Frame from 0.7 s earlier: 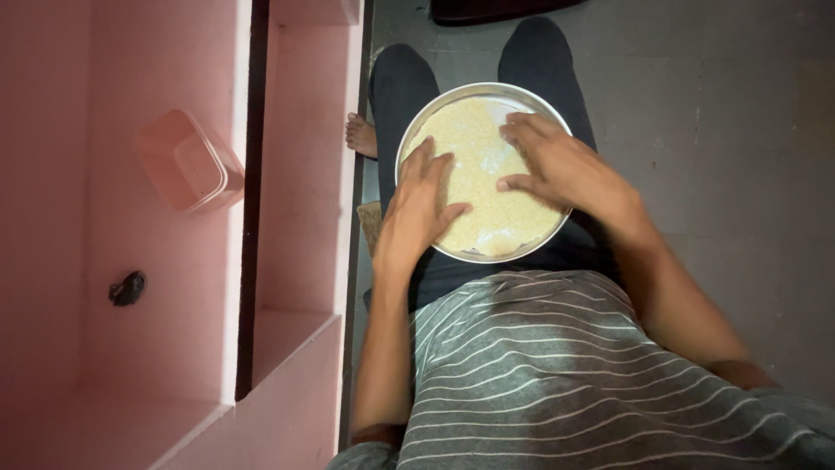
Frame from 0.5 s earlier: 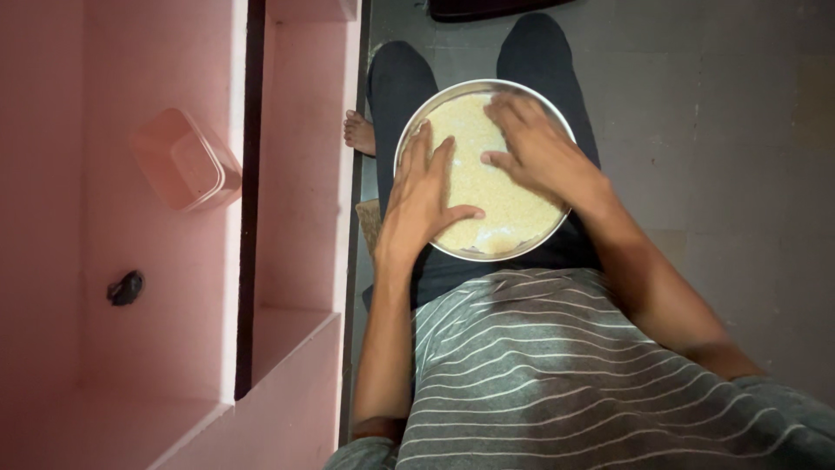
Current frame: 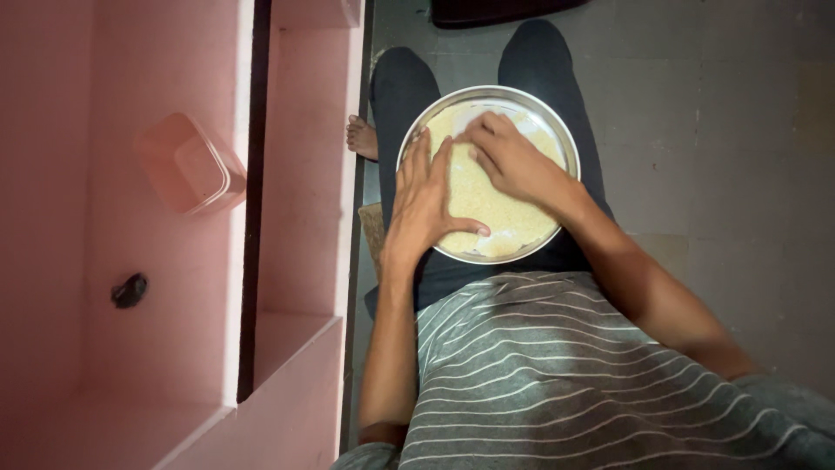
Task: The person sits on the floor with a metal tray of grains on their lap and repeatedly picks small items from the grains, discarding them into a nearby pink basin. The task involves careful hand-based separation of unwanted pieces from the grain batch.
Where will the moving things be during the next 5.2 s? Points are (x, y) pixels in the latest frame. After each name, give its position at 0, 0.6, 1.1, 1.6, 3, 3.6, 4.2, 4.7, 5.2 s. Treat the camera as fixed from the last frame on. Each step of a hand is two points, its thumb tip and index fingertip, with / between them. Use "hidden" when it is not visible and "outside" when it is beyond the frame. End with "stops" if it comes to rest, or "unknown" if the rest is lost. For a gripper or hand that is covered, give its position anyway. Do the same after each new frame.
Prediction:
left hand: (487, 239)/(445, 135) (465, 258)/(447, 148) (484, 232)/(480, 174) (467, 203)/(475, 179) (467, 210)/(462, 185) (467, 210)/(462, 186) (470, 208)/(462, 189) (476, 208)/(474, 195) (491, 207)/(486, 202)
right hand: (472, 156)/(458, 141) (542, 231)/(517, 146) (506, 224)/(487, 172) (506, 194)/(493, 178) (507, 214)/(505, 195) (508, 209)/(506, 196) (506, 209)/(507, 198) (504, 212)/(503, 203) (498, 207)/(499, 196)

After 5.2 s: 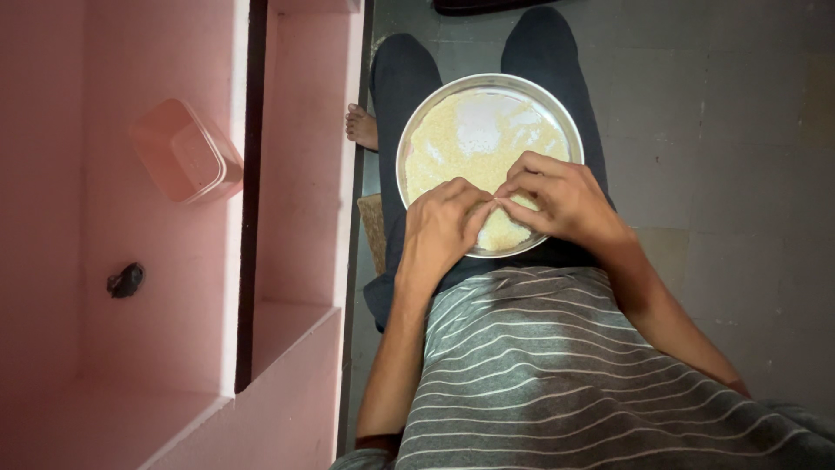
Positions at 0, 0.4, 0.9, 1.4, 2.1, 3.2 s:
left hand: (494, 204)/(488, 198) (489, 199)/(488, 196) (488, 198)/(482, 196) (472, 181)/(467, 177) (480, 187)/(477, 182) (474, 189)/(471, 181)
right hand: (500, 204)/(502, 192) (498, 207)/(500, 194) (502, 199)/(506, 190) (503, 197)/(507, 188) (506, 195)/(508, 186) (499, 191)/(499, 162)

